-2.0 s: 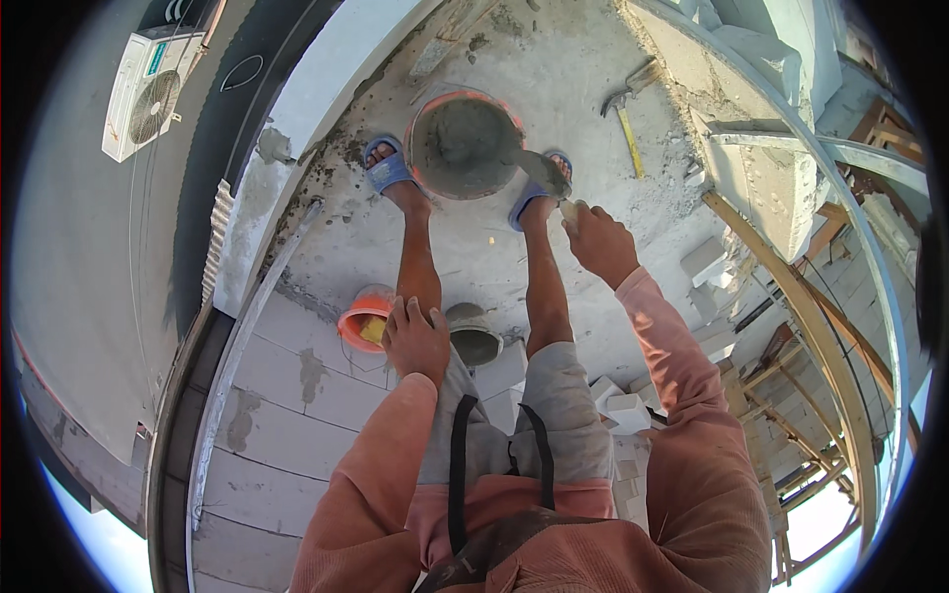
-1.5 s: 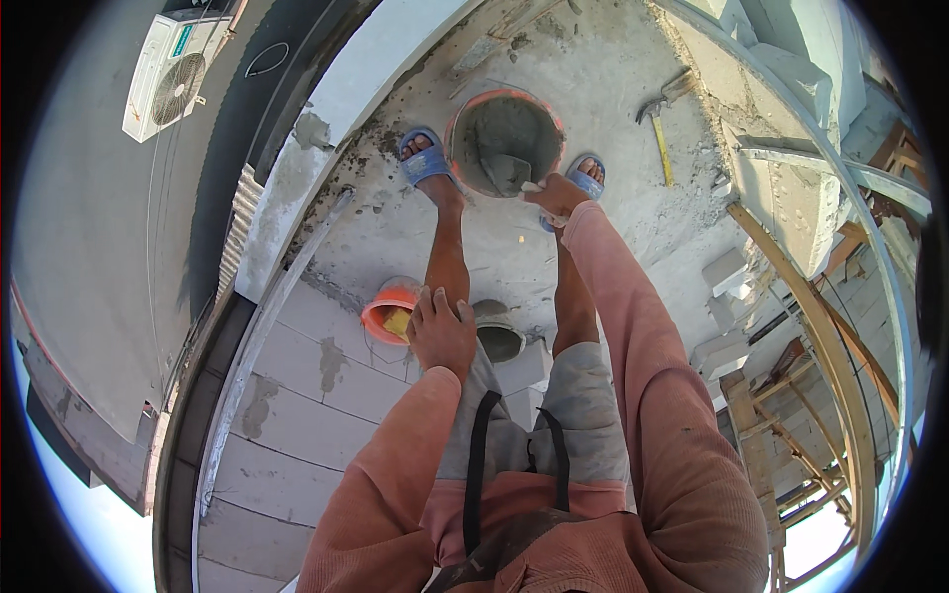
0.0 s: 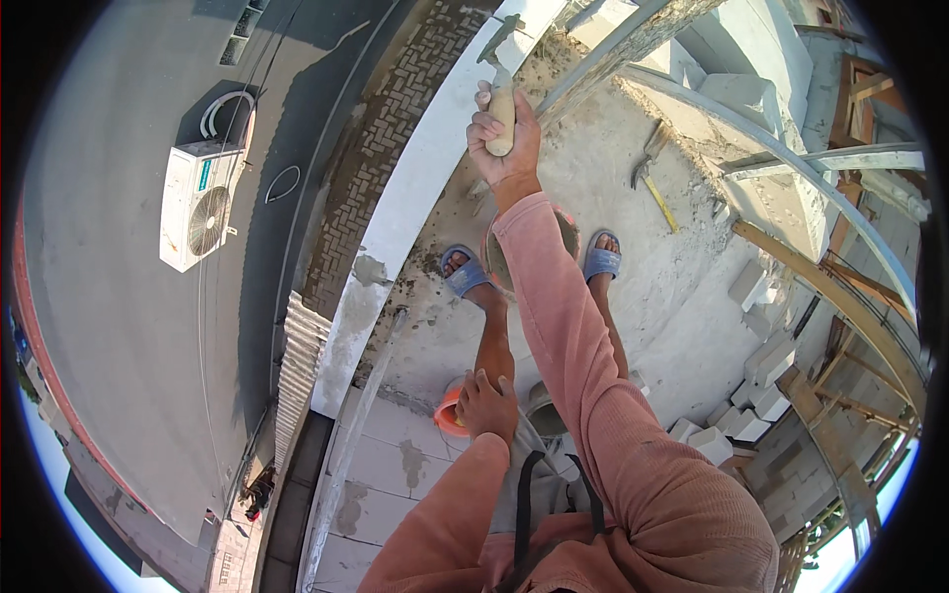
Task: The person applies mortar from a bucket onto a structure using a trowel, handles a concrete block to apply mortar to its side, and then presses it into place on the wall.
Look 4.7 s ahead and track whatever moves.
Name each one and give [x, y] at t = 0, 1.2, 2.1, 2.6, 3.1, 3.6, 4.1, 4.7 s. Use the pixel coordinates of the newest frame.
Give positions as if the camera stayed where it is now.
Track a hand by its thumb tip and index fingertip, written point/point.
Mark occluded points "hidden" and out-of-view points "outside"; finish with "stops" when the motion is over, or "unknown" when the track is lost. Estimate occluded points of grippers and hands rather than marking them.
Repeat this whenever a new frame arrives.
steel trowel with wooden handle: [501, 71] [493, 68] [490, 66] [487, 67] [478, 64] [472, 75] [540, 294] [556, 249]
right hand: [521, 82]/[489, 78] [492, 88]/[475, 91] [467, 80]/[464, 86] [464, 89]/[457, 94] [461, 84]/[455, 91] [463, 101]/[463, 106] [548, 341]/[553, 323] [577, 265]/[579, 254]

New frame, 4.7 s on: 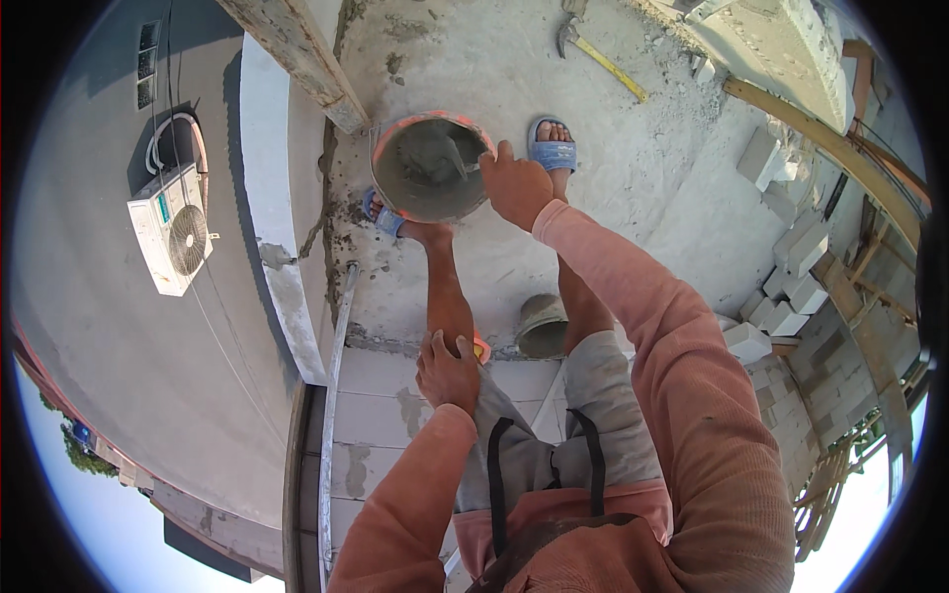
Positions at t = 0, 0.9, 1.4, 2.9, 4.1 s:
steel trowel with wooden handle: [463, 165] [458, 157] [478, 135] [427, 14] outside
left hand: [460, 337]/[437, 328] [394, 191]/[387, 185] [390, 198]/[376, 184] [374, 200]/[364, 184] [369, 210]/[362, 196]
right hand: [495, 176]/[496, 162] [493, 134]/[476, 127] [526, 110]/[507, 101] [460, 44]/[446, 24] [369, 20]/[374, 4]

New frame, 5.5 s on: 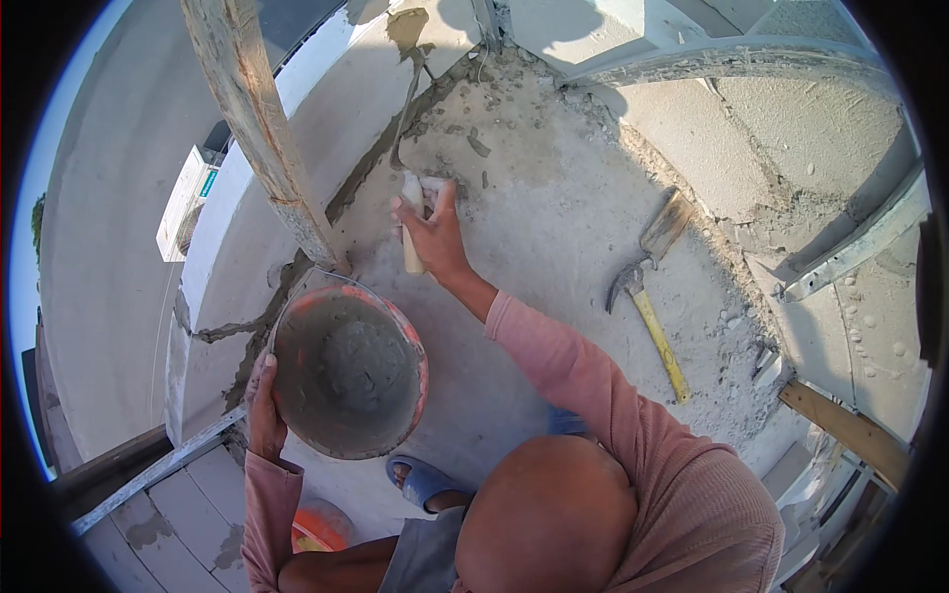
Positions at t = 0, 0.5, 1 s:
steel trowel with wooden handle: [402, 148] [371, 114] [385, 115]
right hand: [394, 193]/[416, 184] [348, 134]/[375, 128] [373, 158]/[386, 149]

